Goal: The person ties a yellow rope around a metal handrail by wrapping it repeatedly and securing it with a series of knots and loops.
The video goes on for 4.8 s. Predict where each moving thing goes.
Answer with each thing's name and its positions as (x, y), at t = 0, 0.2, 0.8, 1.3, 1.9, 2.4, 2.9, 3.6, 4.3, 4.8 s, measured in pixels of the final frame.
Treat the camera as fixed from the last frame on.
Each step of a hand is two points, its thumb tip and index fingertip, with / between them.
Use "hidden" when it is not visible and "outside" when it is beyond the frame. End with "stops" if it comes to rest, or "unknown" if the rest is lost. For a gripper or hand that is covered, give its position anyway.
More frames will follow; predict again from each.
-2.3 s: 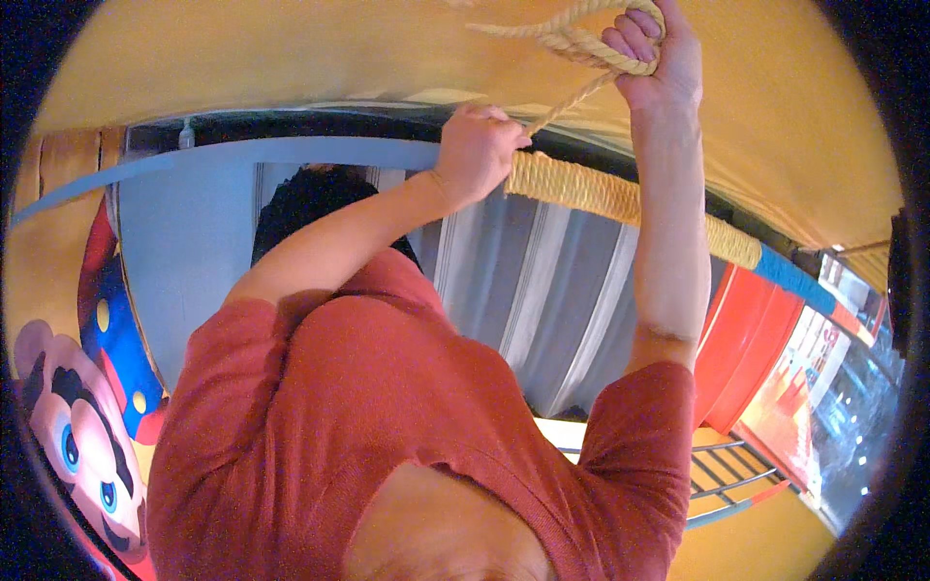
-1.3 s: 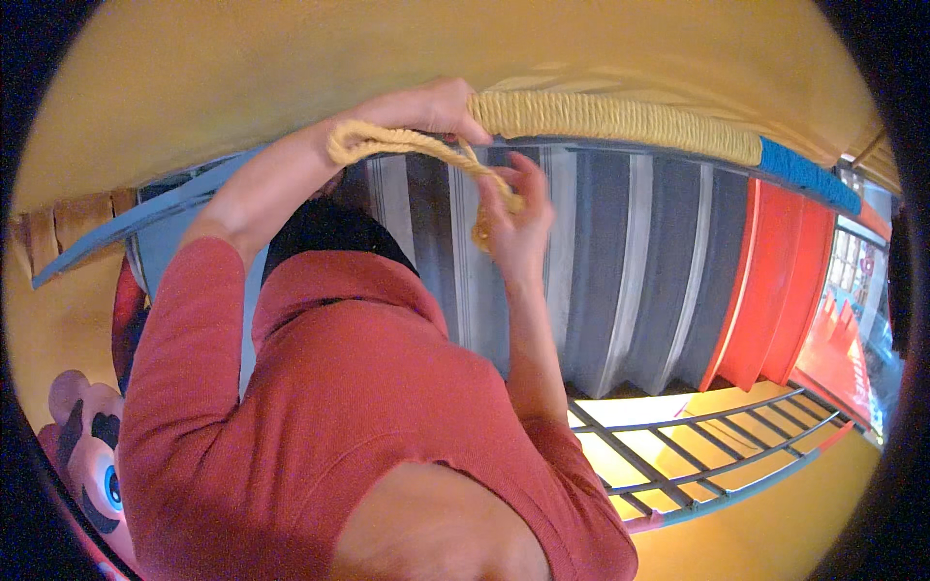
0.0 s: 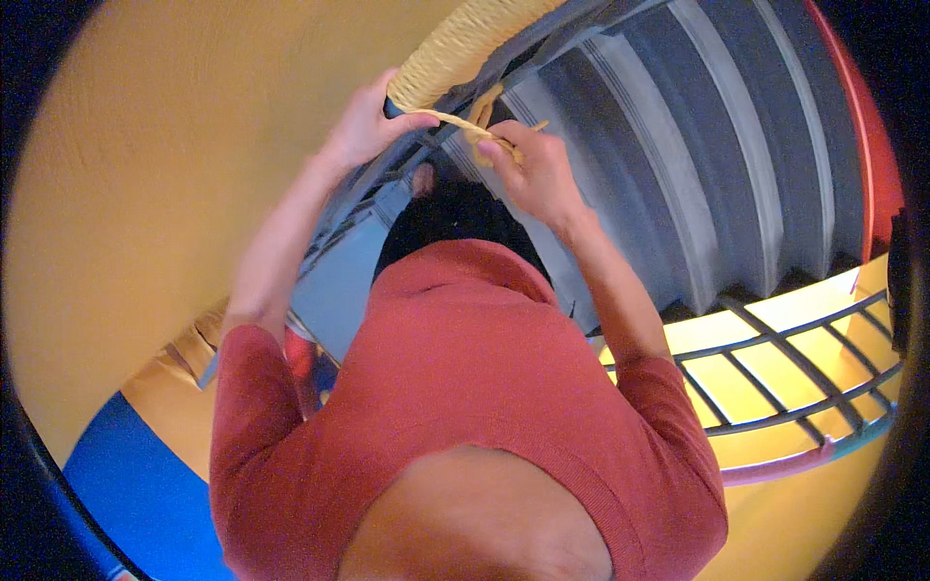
yellow twisted rope: (468, 126) (468, 129) (404, 143) (382, 86) (378, 91) (391, 106) (365, 87) (376, 41) (420, 281) (487, 169)
left hand: (438, 123)/(421, 77) (431, 115)/(413, 74) (428, 107)/(403, 77) (388, 103)/(399, 69) (379, 103)/(385, 97) (392, 110)/(393, 98) (346, 81)/(357, 70) (359, 30)/(365, 14) (410, 320)/(400, 294) (508, 188)/(490, 163)
right hand: (484, 147)/(488, 143) (474, 138)/(474, 133) (417, 101)/(410, 94) (401, 72)/(389, 74) (390, 74)/(381, 82) (404, 77)/(400, 87) (419, 189)/(431, 202) (384, 77)/(409, 82) (449, 248)/(433, 213) (513, 188)/(504, 171)

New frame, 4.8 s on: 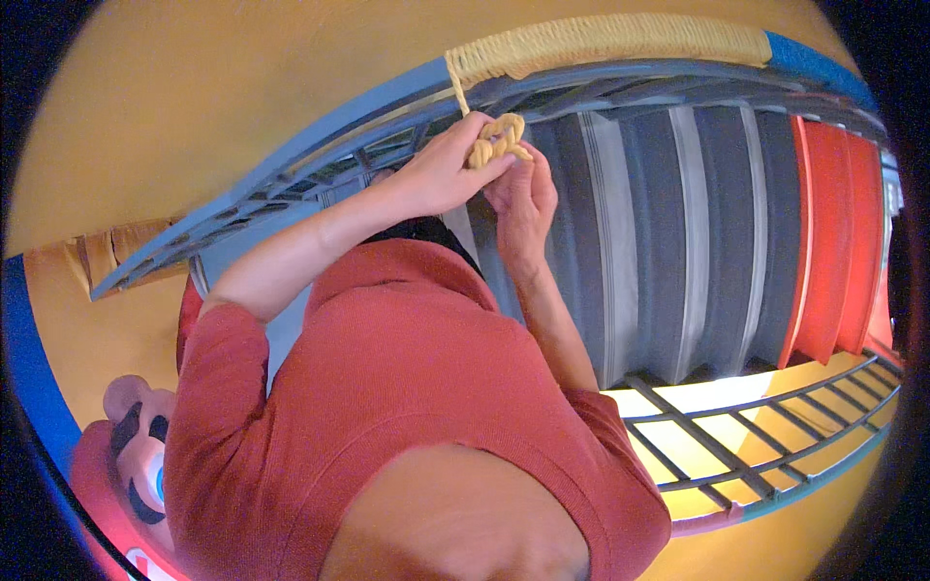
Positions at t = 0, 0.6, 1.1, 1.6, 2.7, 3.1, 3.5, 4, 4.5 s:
yellow twisted rope: (497, 141) (416, 122) (433, 69) (431, 35) (380, 22) (392, 150) (406, 161) (416, 162) (425, 151)
left hand: (512, 159)/(499, 140) (401, 63)/(398, 63) (452, 76)/(453, 82) outside outside/(391, 21) (369, 134)/(386, 157) (400, 171)/(416, 178) (422, 205)/(425, 195) (408, 171)/(410, 152)
right hand: (513, 164)/(508, 151) (454, 109)/(461, 109) (418, 97)/(437, 67) (430, 58)/(435, 23) (428, 78)/(431, 74) (427, 110)/(390, 124) (454, 103)/(430, 109) (410, 168)/(421, 177) (436, 169)/(447, 146)

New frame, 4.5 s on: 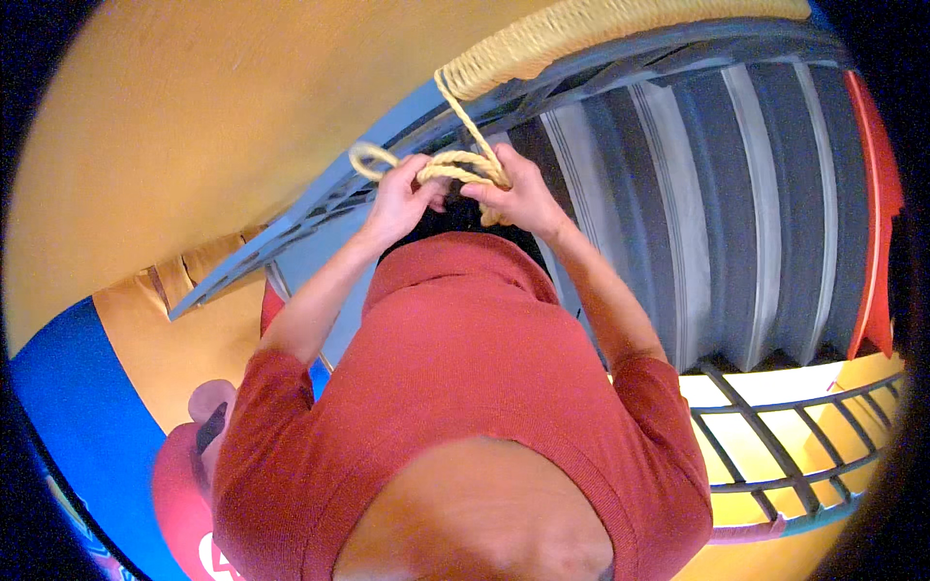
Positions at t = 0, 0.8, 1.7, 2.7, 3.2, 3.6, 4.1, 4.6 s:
yellow twisted rope: (458, 166) (466, 144) (503, 125) (474, 110) (448, 136) (511, 110) (496, 125) (479, 130)
left hand: (445, 188)/(445, 167) (450, 103)/(452, 79) (469, 101)/(475, 86) (455, 75)/(475, 85) (452, 94)/(458, 96) (463, 79)/(481, 83) (468, 67)/(480, 66) (452, 68)/(445, 59)
right hand: (469, 185)/(479, 158) (473, 121)/(461, 127) (499, 115)/(499, 113) (462, 95)/(477, 91) (450, 108)/(495, 103) (506, 99)/(505, 91) (491, 103)/(506, 98) (479, 105)/(494, 103)

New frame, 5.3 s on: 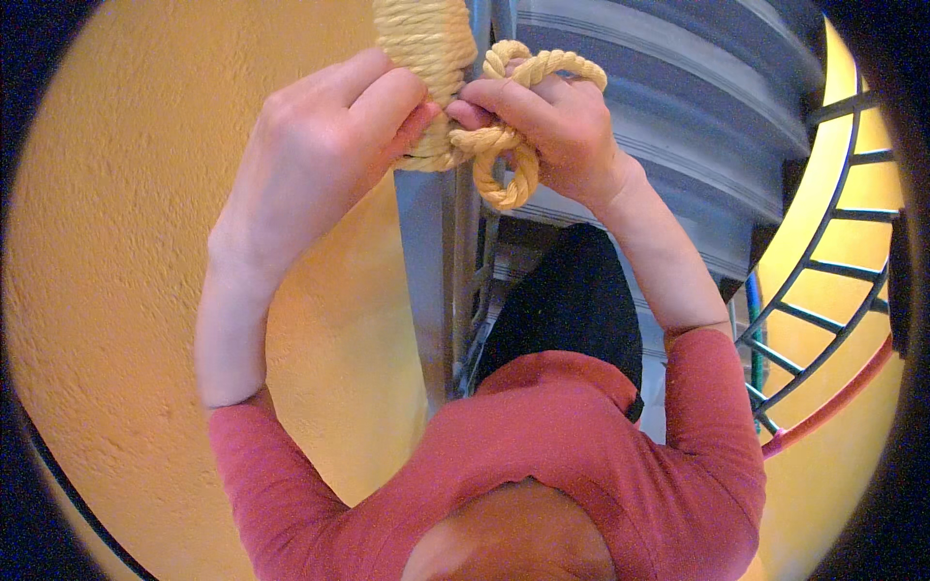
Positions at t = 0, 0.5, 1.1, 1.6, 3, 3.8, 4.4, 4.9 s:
yellow twisted rope: (494, 141) (491, 135) (454, 188) (575, 223) (412, 153) (602, 324) (497, 224) (642, 200)
left hand: (417, 106)/(407, 96) (401, 105)/(398, 103) (413, 90)/(440, 100) (367, 64)/(457, 88) (404, 144)/(396, 135) (535, 548)/(577, 512) (466, 180)/(478, 162) (430, 147)/(438, 151)
right hand: (468, 124)/(475, 98) (469, 127)/(465, 114) (431, 172)/(456, 130) (532, 217)/(531, 206) (486, 139)/(458, 146) (632, 93)/(580, 118) (505, 139)/(507, 156) (710, 220)/(710, 218)

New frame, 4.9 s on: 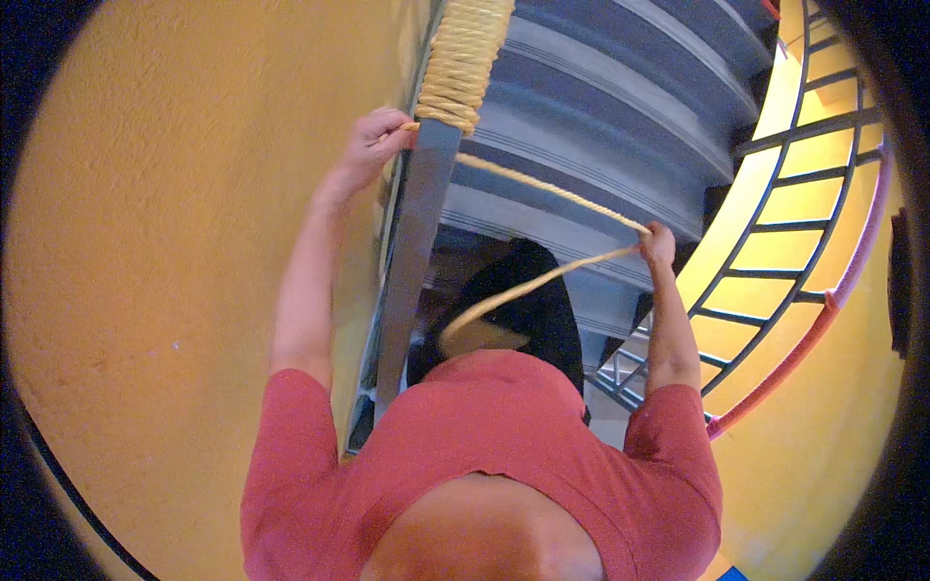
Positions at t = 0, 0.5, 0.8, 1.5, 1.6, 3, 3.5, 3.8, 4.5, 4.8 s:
yellow twisted rope: (581, 200) (293, 125) (598, 353) (573, 154) (552, 157) (625, 249) (529, 157) (541, 192) (297, 221) (554, 228)
left hand: (408, 128)/(412, 133) (242, 154)/(280, 149) (461, 580)/(474, 505) (442, 150)/(465, 113) (448, 155)/(485, 121) (339, 321)/(359, 299) (453, 162)/(479, 150) (445, 168)/(465, 172) (231, 268)/(253, 274) (371, 371)/(385, 339)
right hand: (635, 228)/(635, 227) (471, 152)/(431, 172) (618, 91)/(599, 103) (696, 214)/(697, 215) (664, 203)/(665, 205) (740, 183)/(736, 196) (557, 157)/(559, 173) (577, 189)/(582, 204) (392, 139)/(347, 155) (609, 85)/(602, 104)

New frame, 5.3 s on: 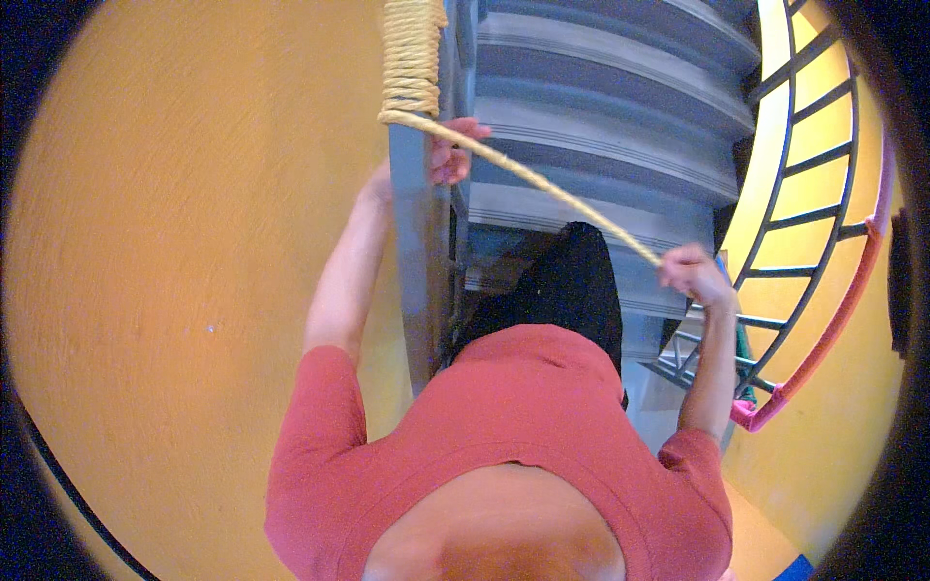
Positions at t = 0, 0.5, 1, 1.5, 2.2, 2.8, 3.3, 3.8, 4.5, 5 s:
yellow twisted rope: (545, 184) (556, 136) (336, 166) (577, 152) (372, 151) (485, 284) (514, 154) (480, 193) (355, 203) (480, 173)
left hand: (443, 144)/(472, 123) (442, 152)/(469, 142) (306, 182)/(315, 189) (372, 169)/(385, 163) (358, 142)/(357, 150) (424, 339)/(415, 310) (445, 160)/(461, 166) (418, 169)/(427, 158) (340, 224)/(336, 231) (386, 222)/(391, 202)
right hand: (669, 260)/(672, 274) (646, 131)/(647, 142) (408, 188)/(387, 210) (654, 151)/(657, 182) (541, 167)/(538, 168) (457, 163)/(461, 188) (492, 150)/(491, 159) (445, 159)/(438, 133) (502, 192)/(478, 211) (488, 167)/(483, 183)

